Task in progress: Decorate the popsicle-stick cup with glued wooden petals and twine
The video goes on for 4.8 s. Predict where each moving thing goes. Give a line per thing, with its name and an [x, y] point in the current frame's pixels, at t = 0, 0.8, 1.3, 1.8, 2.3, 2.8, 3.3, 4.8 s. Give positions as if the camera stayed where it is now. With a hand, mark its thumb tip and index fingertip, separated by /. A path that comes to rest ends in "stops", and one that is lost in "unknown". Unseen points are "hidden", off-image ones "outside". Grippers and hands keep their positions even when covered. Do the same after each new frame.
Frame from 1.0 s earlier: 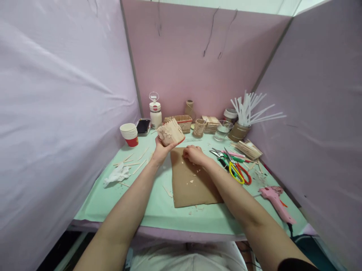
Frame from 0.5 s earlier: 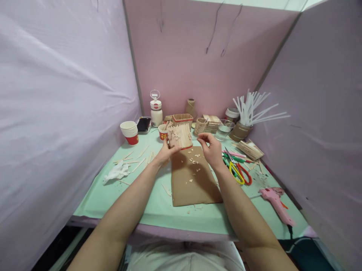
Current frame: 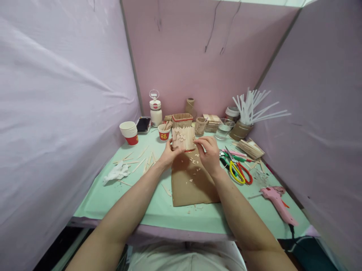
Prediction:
popsicle-stick cup: [183, 139] [187, 142] [189, 145] [190, 146] [190, 146] [190, 146] [190, 146] [181, 148]
left hand: [186, 147]/[176, 137] [190, 155]/[174, 136] [189, 156]/[178, 136] [191, 158]/[179, 137] [191, 158]/[179, 137] [190, 157]/[178, 137] [190, 157]/[178, 138] [182, 162]/[172, 135]
right hand: [198, 142]/[194, 143] [193, 147]/[202, 126] [199, 151]/[200, 134] [201, 150]/[200, 134] [203, 150]/[201, 134] [202, 146]/[202, 134] [199, 146]/[201, 134] [194, 148]/[194, 137]

